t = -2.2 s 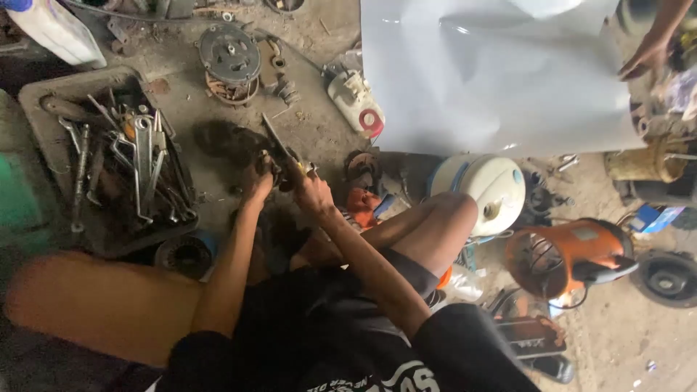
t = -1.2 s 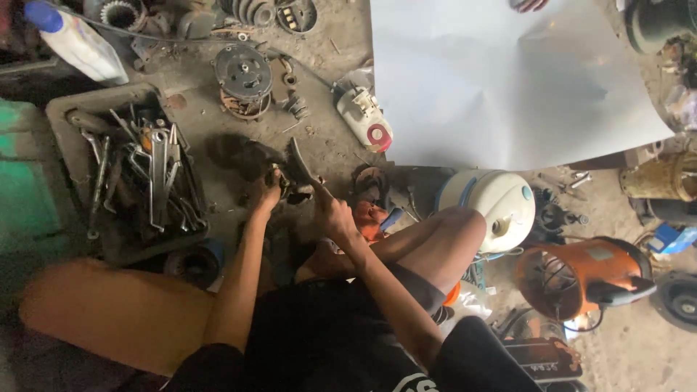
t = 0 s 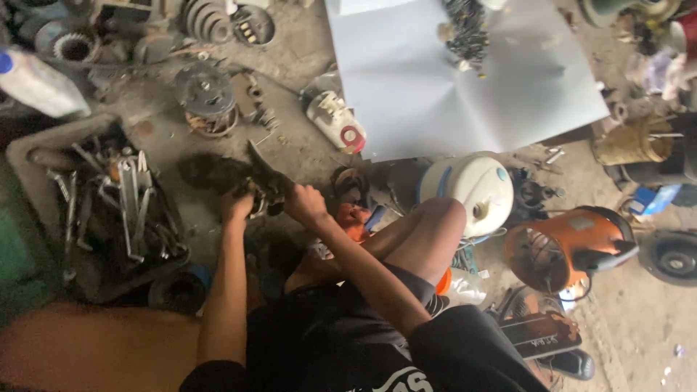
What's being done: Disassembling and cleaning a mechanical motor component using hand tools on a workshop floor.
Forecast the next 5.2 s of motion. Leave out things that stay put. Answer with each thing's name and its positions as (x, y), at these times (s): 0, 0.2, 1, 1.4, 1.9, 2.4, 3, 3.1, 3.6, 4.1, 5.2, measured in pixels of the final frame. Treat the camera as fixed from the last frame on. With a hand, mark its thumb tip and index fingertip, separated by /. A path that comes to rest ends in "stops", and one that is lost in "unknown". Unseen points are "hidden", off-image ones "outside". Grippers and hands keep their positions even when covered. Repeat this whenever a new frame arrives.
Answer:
long-bladed scraping knife: (270, 174) (274, 174) (287, 180) (294, 182) (279, 180) (265, 170) (277, 182) (283, 189) (284, 192) (268, 173) (266, 163)
right hand: (286, 197)/(293, 194) (283, 198)/(290, 197) (298, 205)/(290, 186) (305, 210)/(301, 194) (292, 204)/(291, 193) (278, 195)/(280, 180) (294, 208)/(299, 205) (300, 216)/(300, 210) (299, 216)/(294, 203) (280, 201)/(285, 199) (279, 186)/(279, 180)

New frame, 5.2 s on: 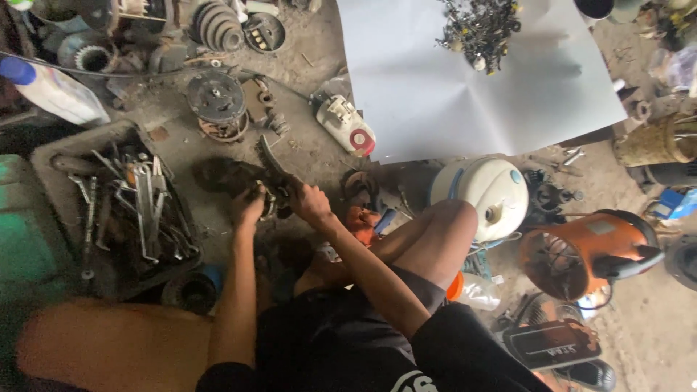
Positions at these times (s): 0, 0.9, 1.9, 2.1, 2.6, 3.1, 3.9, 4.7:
long-bladed scraping knife: (279, 168) (278, 170) (284, 180) (276, 172) (273, 169) (277, 178) (288, 185) (269, 170)
right hand: (291, 190)/(291, 184) (287, 190)/(287, 179) (296, 203)/(298, 189) (287, 197)/(292, 183) (286, 188)/(291, 185) (286, 195)/(291, 199) (300, 211)/(295, 198) (279, 192)/(283, 189)

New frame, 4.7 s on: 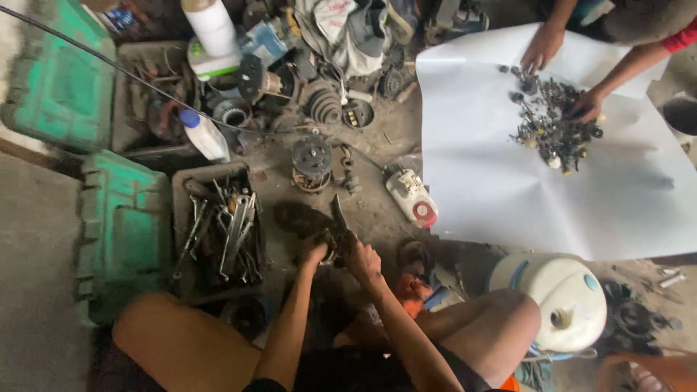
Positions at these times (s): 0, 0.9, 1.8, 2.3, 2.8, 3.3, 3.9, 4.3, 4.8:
long-bladed scraping knife: (344, 228) (350, 247) (413, 244) (408, 224) (392, 244) (384, 243) stops
dark metal motor housing: (331, 248) (331, 264) (396, 257) (373, 241) (357, 253) (358, 255) (355, 256) (357, 256) (360, 259)
left hand: (325, 238)/(324, 237) (325, 253)/(327, 254) (388, 248)/(386, 248) (364, 246)/(364, 237) (352, 245)/(351, 245) (352, 248)/(351, 247) (345, 246)/(344, 243) (347, 245)/(346, 241) (355, 252)/(350, 251)
right hand: (347, 248)/(350, 246) (356, 273)/(358, 253) (429, 271)/(429, 262) (422, 253)/(422, 257) (395, 271)/(391, 250) (388, 267)/(387, 248) (391, 269)/(388, 253) (393, 282)/(394, 263) (390, 273)/(389, 258)

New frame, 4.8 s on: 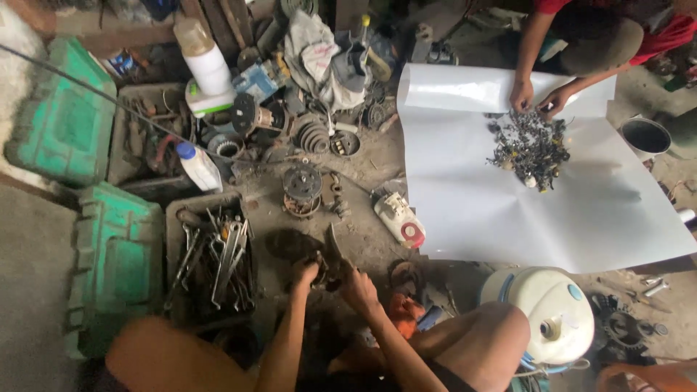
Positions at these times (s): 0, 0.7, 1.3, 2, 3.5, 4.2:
left hand: (317, 264)/(314, 264) (317, 261)/(315, 260) (315, 263)/(317, 262) (323, 251)/(317, 255) stops
right hand: (345, 280)/(345, 266) (348, 280)/(349, 268) (350, 289)/(348, 270) (342, 278)/(342, 257) (346, 283)/(343, 261) (333, 267)/(342, 255)

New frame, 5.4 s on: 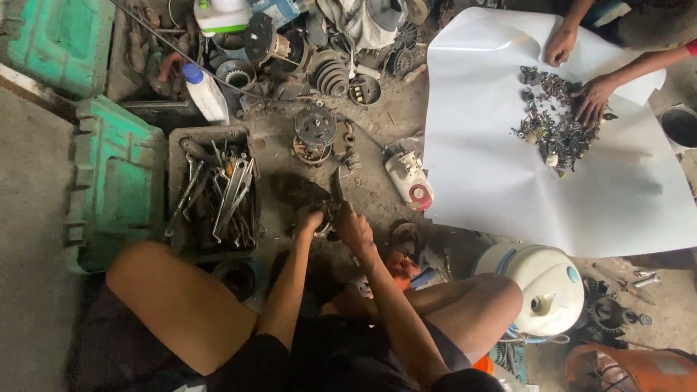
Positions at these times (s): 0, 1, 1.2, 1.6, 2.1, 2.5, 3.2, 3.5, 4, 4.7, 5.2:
long-bladed scraping knife: (341, 196) (342, 196) (340, 198) (343, 193) (344, 194) (347, 207) (343, 194) (349, 208) (351, 210) (344, 191) (348, 197)
left hand: (319, 209)/(317, 208) (318, 209)/(321, 210) (319, 212)/(322, 214) (328, 206)/(321, 209) (323, 210)/(320, 211) (319, 212)/(323, 211) (324, 214)/(323, 212) (327, 206)/(326, 212) (331, 210)/(325, 214) (332, 206)/(327, 209) (335, 205)/(332, 211)
right hand: (335, 220)/(344, 205) (337, 222)/(346, 204) (340, 227)/(347, 209) (346, 217)/(350, 203) (343, 219)/(348, 213) (353, 233)/(354, 219) (344, 219)/(351, 207) (353, 237)/(354, 222) (355, 236)/(356, 222) (349, 215)/(352, 205) (356, 220)/(356, 206)

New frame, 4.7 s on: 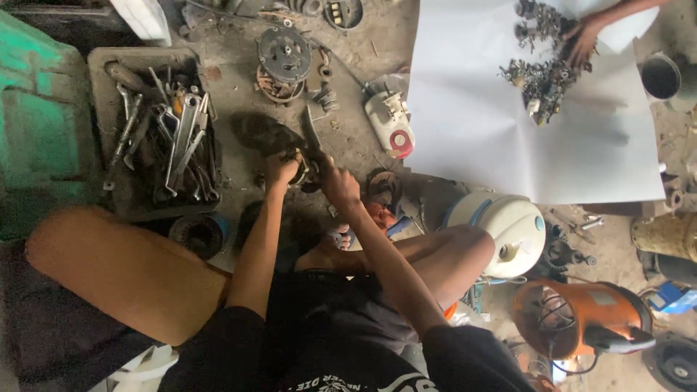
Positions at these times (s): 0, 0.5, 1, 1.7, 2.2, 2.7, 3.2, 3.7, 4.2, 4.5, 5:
long-bladed scraping knife: (316, 144) (322, 151) (323, 158) (322, 145) (320, 146) (320, 147) (322, 154) (320, 151) (324, 165) (314, 145) (317, 136)
right hand: (323, 173)/(325, 160) (332, 180)/(331, 163) (334, 185)/(329, 165) (322, 170)/(322, 158) (320, 180)/(328, 161) (328, 177)/(328, 161) (333, 187)/(331, 168) (326, 186)/(328, 166) (334, 198)/(327, 173) (320, 176)/(323, 160) (329, 158)/(334, 138)

